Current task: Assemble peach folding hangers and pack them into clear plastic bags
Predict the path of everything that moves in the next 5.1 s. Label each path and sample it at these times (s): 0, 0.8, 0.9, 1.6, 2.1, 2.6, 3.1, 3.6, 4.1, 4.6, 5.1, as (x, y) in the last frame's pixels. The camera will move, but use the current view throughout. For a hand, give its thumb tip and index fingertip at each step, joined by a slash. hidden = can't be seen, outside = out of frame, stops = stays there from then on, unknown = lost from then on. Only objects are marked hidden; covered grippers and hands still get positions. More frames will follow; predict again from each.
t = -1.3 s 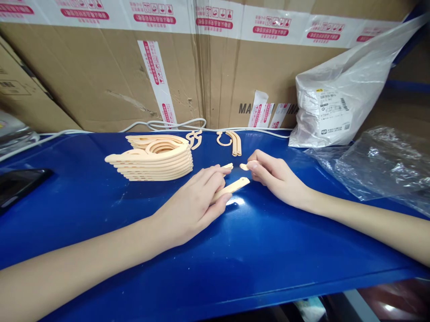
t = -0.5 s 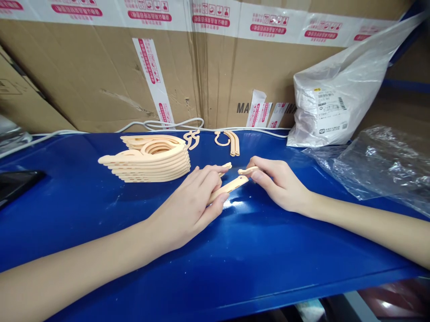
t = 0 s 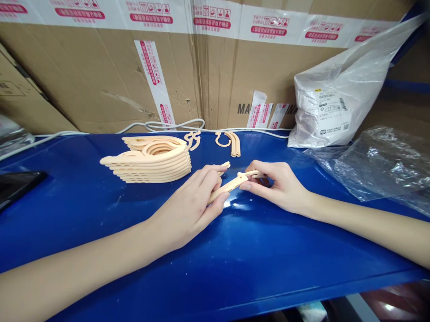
peach folding hanger: (225, 182) (225, 181) (224, 181) (225, 184) (226, 184) (227, 184) (226, 186) (227, 196) (219, 213) (219, 217) (215, 215)
small peach hanger clip: (251, 174) (252, 175) (251, 177) hidden hidden hidden (254, 186) (254, 192) (239, 209) (232, 209) (234, 191)
left hand: (227, 193)/(222, 198) (227, 193)/(221, 203) (227, 194)/(222, 203) (227, 195)/(223, 203) (227, 196)/(223, 203) (227, 196)/(222, 205) (227, 196)/(223, 202) (225, 194)/(218, 204) (214, 189)/(223, 188) (215, 187)/(220, 183) (214, 184)/(221, 181)
right hand: (239, 186)/(248, 184) (239, 187)/(243, 189) (238, 186)/(245, 192) (240, 189)/(249, 191) (240, 188)/(251, 185) (240, 188)/(249, 184) (241, 190)/(240, 187) (244, 203)/(243, 200) (254, 228)/(247, 231) (238, 256)/(245, 227) (248, 247)/(238, 245)

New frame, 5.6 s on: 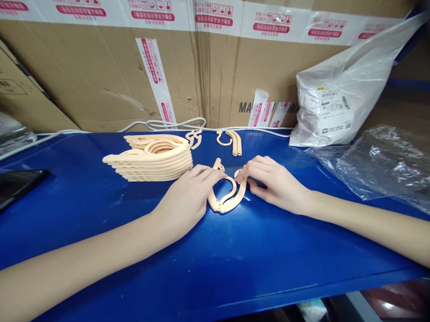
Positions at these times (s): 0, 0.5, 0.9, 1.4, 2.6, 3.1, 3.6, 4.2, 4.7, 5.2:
peach folding hanger: (226, 191) (230, 191) (233, 191) (234, 197) (237, 193) (243, 182) (147, 125) (150, 138) (152, 141) (153, 140)
left hand: (203, 188)/(227, 180) (214, 189)/(230, 179) (216, 197)/(231, 178) (232, 213)/(232, 175) (237, 216)/(233, 169) (237, 196)/(241, 154) (147, 137)/(145, 105) (144, 146)/(145, 118) (148, 152)/(148, 122) (147, 152)/(151, 122)
right hand: (251, 181)/(239, 183) (241, 181)/(240, 182) (238, 191)/(233, 182) (242, 178)/(247, 181) (242, 178)/(253, 192) (258, 146)/(254, 174) (243, 185)/(235, 183) (243, 189)/(232, 182) stops

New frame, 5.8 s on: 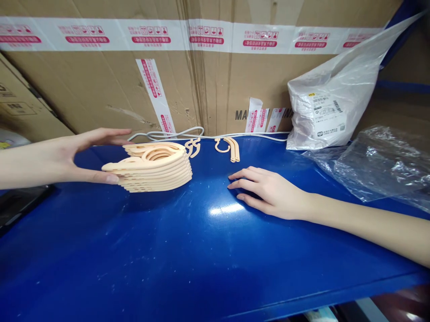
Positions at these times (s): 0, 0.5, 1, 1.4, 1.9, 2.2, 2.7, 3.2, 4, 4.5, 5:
curved peach hanger arm: (232, 148) (232, 148) (232, 148) (232, 148) (232, 148) (232, 148) (232, 148) (239, 151) (243, 192) stops
curved peach hanger arm: (236, 148) (236, 148) (236, 148) (236, 148) (236, 148) (236, 148) (237, 147) (242, 148) (242, 186) (241, 184) (238, 185)
left hand: (122, 174)/(130, 131) (131, 170)/(133, 147) (122, 157)/(131, 137) (113, 118)/(118, 114) (217, 226)/(233, 196) (216, 227)/(229, 195) (216, 228)/(226, 196) (216, 227)/(226, 196) (211, 212)/(227, 198) (211, 213)/(227, 196) (208, 213)/(224, 197)
right hand: (239, 197)/(230, 191) (239, 196)/(229, 191) (239, 197)/(229, 191) (240, 196)/(230, 191) (238, 193)/(228, 183) (237, 181)/(228, 164) (239, 176)/(233, 164) (251, 161)/(253, 160) (246, 187)/(243, 182) (196, 143)/(179, 145) (209, 143)/(208, 142)

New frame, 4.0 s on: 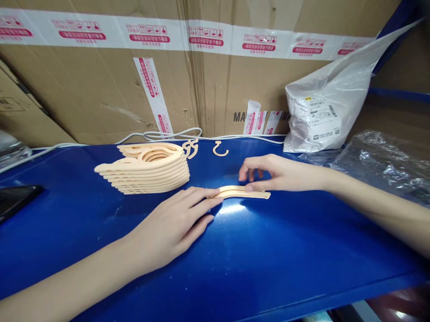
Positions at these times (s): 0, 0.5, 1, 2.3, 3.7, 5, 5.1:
curved peach hanger arm: (242, 195) (241, 191) (236, 193) (235, 191) (251, 223) (245, 218) (245, 218)
curved peach hanger arm: (241, 189) (239, 185) (233, 187) (233, 186) (249, 213) (242, 210) (242, 210)
peach hanger hook: (218, 150) (218, 150) (218, 150) (218, 150) (214, 184) (211, 188) (211, 188)
small peach hanger clip: (186, 147) (186, 147) (192, 144) (238, 159) (241, 156) (240, 152) (233, 147)
small peach hanger clip: (194, 150) (194, 150) (196, 150) (225, 160) (232, 162) stops
left hand: (210, 216)/(226, 201) (209, 216)/(227, 199) (207, 216)/(223, 200) (209, 217)/(223, 199) (214, 240)/(230, 230) (210, 233)/(226, 225) (210, 232)/(225, 225)
right hand: (245, 190)/(242, 184) (195, 144)/(177, 146) (208, 145)/(207, 143) (234, 162)/(227, 160) (223, 197)/(226, 199) (245, 155)/(247, 156) (242, 153)/(242, 154)

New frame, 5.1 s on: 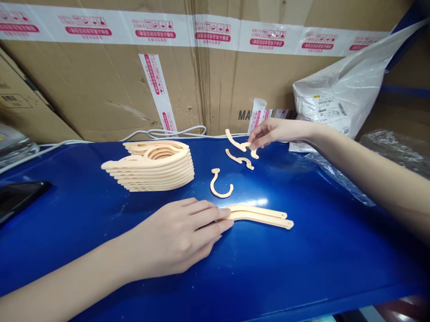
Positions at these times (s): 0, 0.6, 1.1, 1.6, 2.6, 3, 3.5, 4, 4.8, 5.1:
peach hanger hook: (219, 186) (219, 186) (219, 186) (219, 186) (219, 186) (219, 186) (219, 187) (220, 174) (250, 171) (247, 177)
small peach hanger clip: (241, 145) (238, 160) (244, 170) (251, 179) (242, 167) (242, 169) (240, 169) stops
small peach hanger clip: (239, 159) (239, 159) (244, 172) (247, 182) (240, 172) (240, 173) (238, 173) stops
left hand: (220, 232)/(235, 224) (219, 230)/(233, 223) (221, 231)/(234, 224) (220, 231)/(233, 224) (219, 230)/(233, 222) (220, 231)/(233, 222) (220, 228)/(234, 219) (221, 224)/(229, 213) (232, 218)/(226, 222) (230, 219)/(223, 222)
right hand: (249, 151)/(249, 153) (240, 164)/(246, 163) (245, 173)/(246, 173) (252, 178)/(250, 184) (253, 165)/(246, 167) (252, 167)/(247, 169) (223, 174)/(212, 171) (226, 165)/(225, 166) (246, 183)/(247, 186) (245, 186)/(245, 191)

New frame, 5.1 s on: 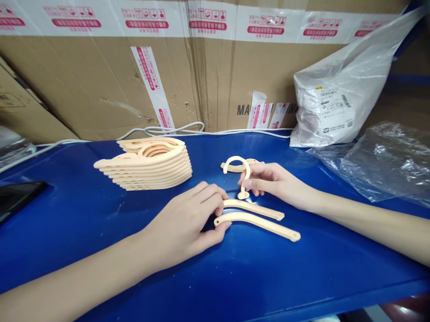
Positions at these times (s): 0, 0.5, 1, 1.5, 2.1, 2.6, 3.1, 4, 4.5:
curved peach hanger arm: (257, 221) (244, 201) (190, 227) (182, 206) (198, 202) (198, 204) (199, 206) (201, 211) (205, 215)
left hand: (226, 218)/(218, 222) (215, 186)/(212, 191) (203, 166)/(208, 195) (213, 199)/(203, 210) (221, 206)/(224, 208) (220, 210)/(226, 206) (221, 213)/(227, 206) (224, 217)/(234, 204) (223, 223)/(233, 209)
right hand: (242, 184)/(241, 188) (243, 180)/(242, 183) (243, 182)/(243, 183) (242, 181)/(242, 177) (242, 184)/(251, 174) (242, 185)/(236, 164) (241, 192)/(233, 169) (242, 188)/(235, 170) (241, 194)/(227, 174)

